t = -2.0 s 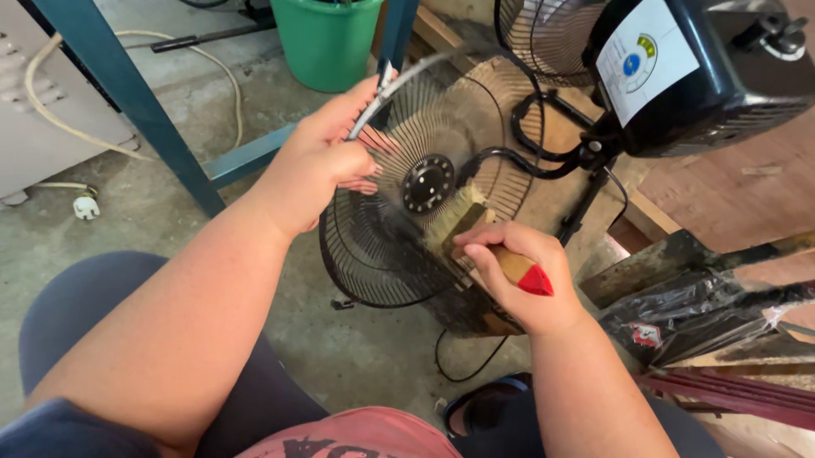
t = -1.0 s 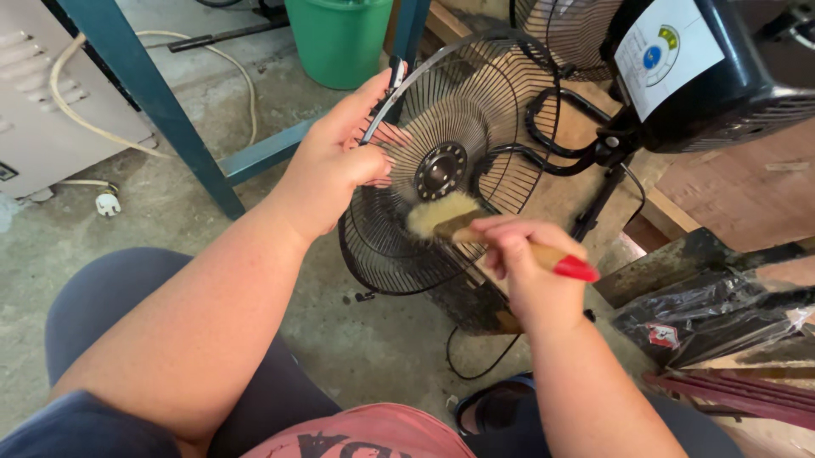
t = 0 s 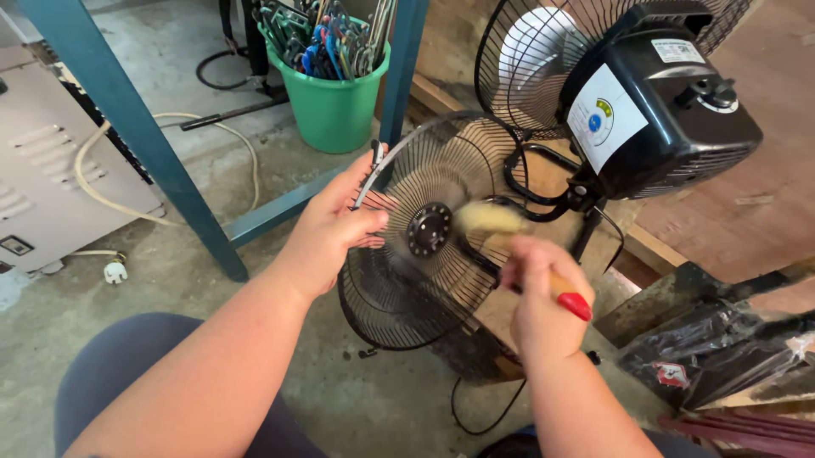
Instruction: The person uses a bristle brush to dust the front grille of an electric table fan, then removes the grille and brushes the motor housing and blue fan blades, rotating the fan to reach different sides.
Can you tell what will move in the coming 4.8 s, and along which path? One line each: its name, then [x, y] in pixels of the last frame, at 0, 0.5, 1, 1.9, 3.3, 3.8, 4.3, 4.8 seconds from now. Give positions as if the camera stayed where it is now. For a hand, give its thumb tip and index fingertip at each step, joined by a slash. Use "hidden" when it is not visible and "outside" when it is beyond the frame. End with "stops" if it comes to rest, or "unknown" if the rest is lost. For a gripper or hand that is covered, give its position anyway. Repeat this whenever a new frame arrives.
wooden bristle brush with red tip: [525, 252] [414, 339] [395, 334] [482, 305] [524, 268] [526, 277] [525, 277] [764, 12]
round black wire front fan grille: [429, 229] [432, 251] [413, 222] [298, 159] [256, 251] [263, 256] [244, 261] [244, 261]
left hand: [380, 215]/[382, 151] [380, 213]/[387, 171] [354, 186]/[355, 138] [198, 136]/[175, 81] [233, 240]/[241, 212] [232, 248]/[237, 207] [332, 208]/[330, 185] [430, 233]/[434, 213]
right hand: [525, 254]/[513, 249] [408, 381]/[403, 346] [387, 380]/[387, 351] [492, 308]/[469, 304] [544, 264]/[523, 272] [528, 269]/[508, 269] [524, 297]/[518, 284] outside

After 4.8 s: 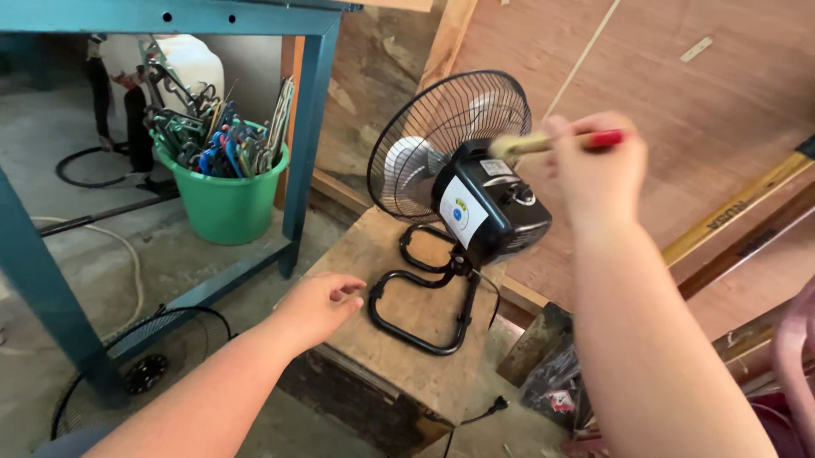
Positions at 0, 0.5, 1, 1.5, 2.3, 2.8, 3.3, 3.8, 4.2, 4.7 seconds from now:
wooden bristle brush with red tip: [554, 141] [529, 162] [411, 208] [406, 240] [421, 194] [428, 204] [477, 116] [384, 246] [429, 153] [437, 212]
left hand: [358, 305]/[360, 286] [331, 270]/[333, 253] [335, 257]/[337, 245] [334, 250]/[336, 242] [331, 254]/[334, 248] [331, 254]/[334, 246] [335, 246]/[335, 239] [330, 248]/[329, 237] [329, 245]/[328, 236] [332, 250]/[333, 242]
right hand: [549, 112]/[562, 125] [515, 139]/[522, 157] [373, 229]/[392, 205] [377, 262]/[389, 239] [391, 225]/[412, 204] [393, 239]/[413, 215] [447, 133]/[458, 131] [381, 281]/[376, 269] [393, 183]/[410, 164] [420, 238]/[416, 230]

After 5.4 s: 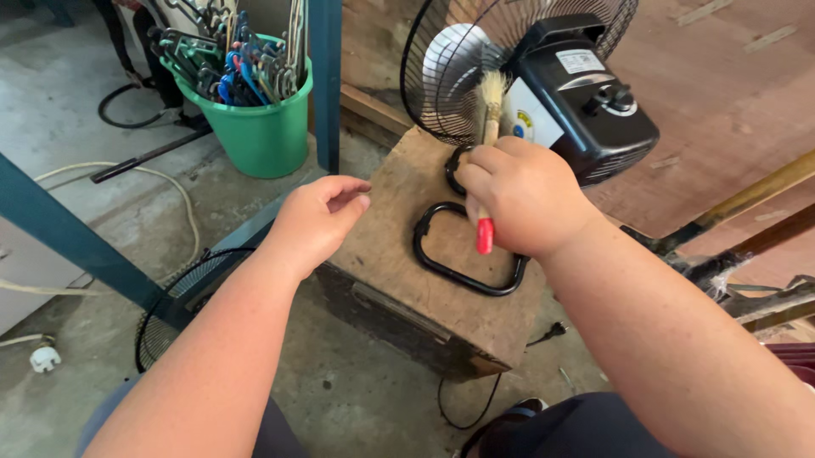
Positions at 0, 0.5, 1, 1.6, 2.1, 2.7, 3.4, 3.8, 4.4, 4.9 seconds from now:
wooden bristle brush with red tip: [488, 159] [486, 204] [497, 213] [473, 252] [514, 279] [510, 261] [462, 204] [433, 230] [490, 264] [599, 259]
left hand: [364, 202]/[364, 188] [367, 195]/[367, 181] [362, 196]/[363, 183] [362, 202]/[362, 188] [364, 212]/[364, 198] [359, 219]/[359, 205] [368, 219]/[368, 205] [368, 216]/[370, 202] [372, 224]/[373, 209] [368, 223]/[369, 209]
right hand: [466, 200]/[464, 184] [478, 239]/[477, 227] [485, 235]/[479, 216] [473, 280]/[457, 263] [496, 287]/[501, 272] [491, 270]/[501, 255] [434, 214]/[445, 206] [429, 231]/[430, 221] [469, 275]/[474, 269] [580, 265]/[584, 257]

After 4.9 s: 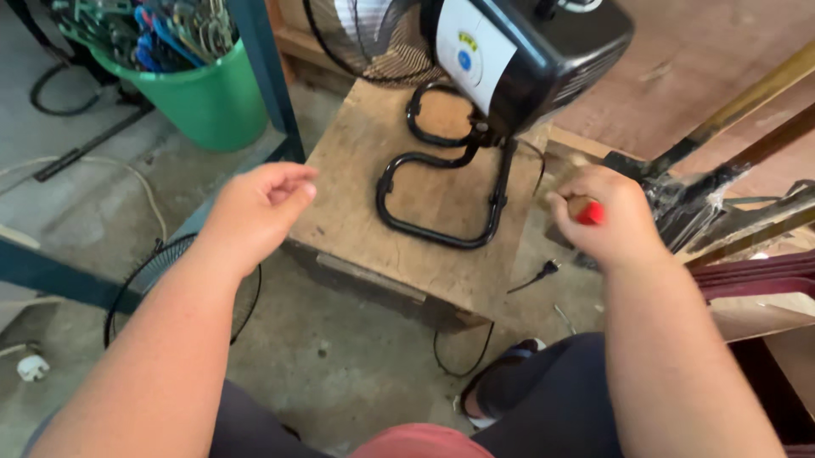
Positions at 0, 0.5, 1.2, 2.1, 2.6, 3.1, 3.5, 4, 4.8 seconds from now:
wooden bristle brush with red tip: [577, 193] [556, 189] [577, 195] [611, 190] [595, 277] [621, 235] [618, 91] outside outside
black electric table fan: [503, 57] [503, 57] [503, 57] [452, 52] [432, 46] stops
left hand: [314, 192]/[315, 175] [319, 206]/[320, 189] [405, 228]/[405, 207] [465, 242]/[466, 234] [411, 262]/[413, 246] [355, 231]/[346, 186] [403, 223]/[396, 138] [412, 227]/[411, 137] [415, 229]/[419, 142]
right hand: [556, 203]/[560, 193] [528, 191]/[534, 187] [558, 188]/[557, 199] [601, 170]/[600, 178] [568, 273]/[582, 269] [584, 210]/[600, 210] [569, 29]/[598, 41] outside outside

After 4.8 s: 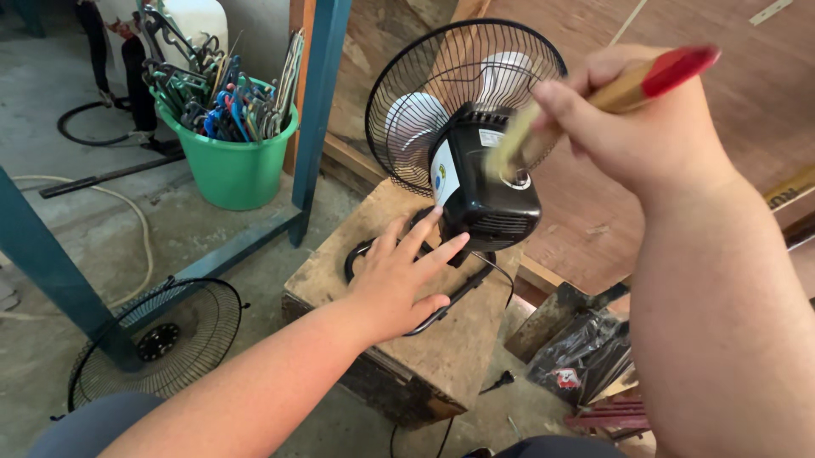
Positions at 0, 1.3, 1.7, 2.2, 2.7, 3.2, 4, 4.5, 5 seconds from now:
wooden bristle brush with red tip: [593, 107] [535, 133] [497, 147] [487, 138] [494, 145] [596, 148] [606, 187] [620, 165] [585, 172]
left hand: [444, 304]/[468, 241] [450, 298]/[474, 232] [450, 296]/[477, 231] [450, 293]/[476, 225] [451, 292]/[476, 224] [446, 290]/[473, 226] stops
right hand: [533, 99]/[539, 110] [517, 117]/[521, 125] [480, 140]/[495, 131] [463, 134]/[482, 125] [463, 140]/[479, 131] [584, 128]/[583, 140] [591, 161]/[590, 175] [589, 140]/[599, 144] [567, 144]/[575, 148]

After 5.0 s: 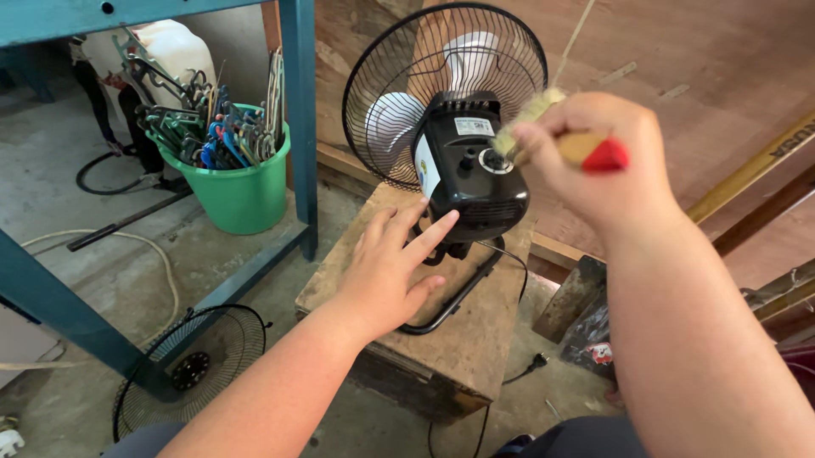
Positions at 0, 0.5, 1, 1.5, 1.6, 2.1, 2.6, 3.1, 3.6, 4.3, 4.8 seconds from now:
wooden bristle brush with red tip: [563, 140] [644, 138] [611, 128] [589, 177] [598, 167] [618, 184] [569, 276] [514, 295] [679, 174] outside outside
left hand: [439, 281]/[456, 215] [436, 282]/[456, 219] [439, 283]/[459, 220] [442, 282]/[458, 218] [441, 282]/[458, 219] [439, 278]/[460, 216] [437, 274]/[454, 221] [437, 266]/[455, 212] [441, 269]/[456, 204] [447, 272]/[466, 201] [443, 272]/[464, 199]
right hand: [538, 114]/[549, 116] [607, 98]/[600, 114] [625, 100]/[608, 111] [599, 147]/[592, 159] [601, 146]/[588, 150] [599, 168]/[590, 164] [546, 300]/[548, 276] [496, 320]/[482, 299] [655, 173]/[671, 167] outside outside

